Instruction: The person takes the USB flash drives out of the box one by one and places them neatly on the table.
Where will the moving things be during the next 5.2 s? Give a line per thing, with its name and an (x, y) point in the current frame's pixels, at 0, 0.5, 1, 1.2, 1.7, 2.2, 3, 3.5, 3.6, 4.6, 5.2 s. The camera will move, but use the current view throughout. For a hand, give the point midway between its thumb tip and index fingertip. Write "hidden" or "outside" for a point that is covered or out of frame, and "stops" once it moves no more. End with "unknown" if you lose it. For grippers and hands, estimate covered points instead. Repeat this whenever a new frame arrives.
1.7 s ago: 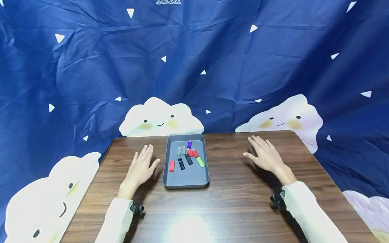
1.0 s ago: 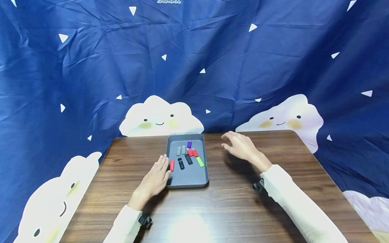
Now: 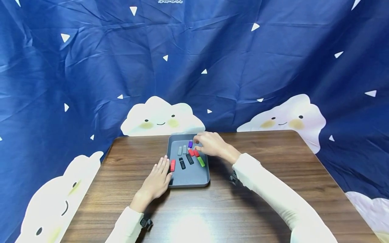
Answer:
right hand: (199, 145) (193, 149) (188, 151) (187, 152) (181, 155) (179, 159) (177, 163) (177, 164) (177, 164) (178, 164) (181, 165)

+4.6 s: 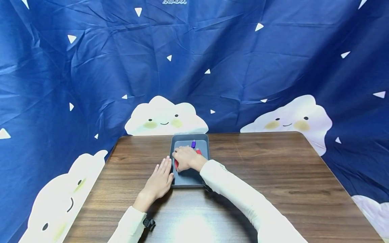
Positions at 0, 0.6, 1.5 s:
red USB flash drive: (177, 164) (179, 163) (185, 159)
right hand: (180, 163) (183, 164) (190, 161)

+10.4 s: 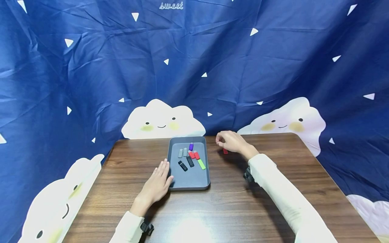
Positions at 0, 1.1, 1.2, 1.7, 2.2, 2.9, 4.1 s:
right hand: (222, 143) (208, 146) (207, 146) (203, 149) (198, 151) (192, 154) (186, 155)

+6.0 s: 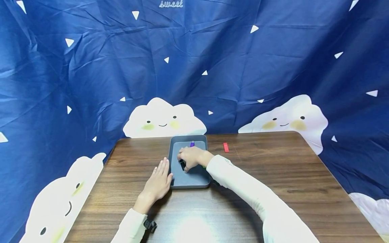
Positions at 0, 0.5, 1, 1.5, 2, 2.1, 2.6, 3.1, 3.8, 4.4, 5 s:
black USB flash drive with silver band: (183, 164) (183, 164) (183, 163) (183, 162) (184, 160) (184, 159) (186, 156) (190, 154) (198, 152) (204, 151) (209, 151)
right hand: (186, 166) (186, 165) (186, 165) (187, 164) (187, 161) (187, 161) (189, 158) (193, 155) (200, 153) (207, 152) (212, 151)

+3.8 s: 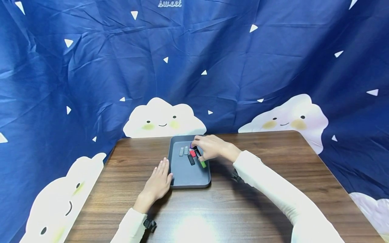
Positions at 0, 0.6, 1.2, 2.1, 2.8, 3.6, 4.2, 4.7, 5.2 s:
black USB flash drive with silver band: (198, 152) (203, 151) (209, 151) (218, 150) (223, 150) (230, 150) (233, 148) (234, 146) (235, 145)
right hand: (200, 153) (207, 152) (212, 151) (221, 151) (227, 151) (233, 150) (236, 148) (237, 146) (238, 146)

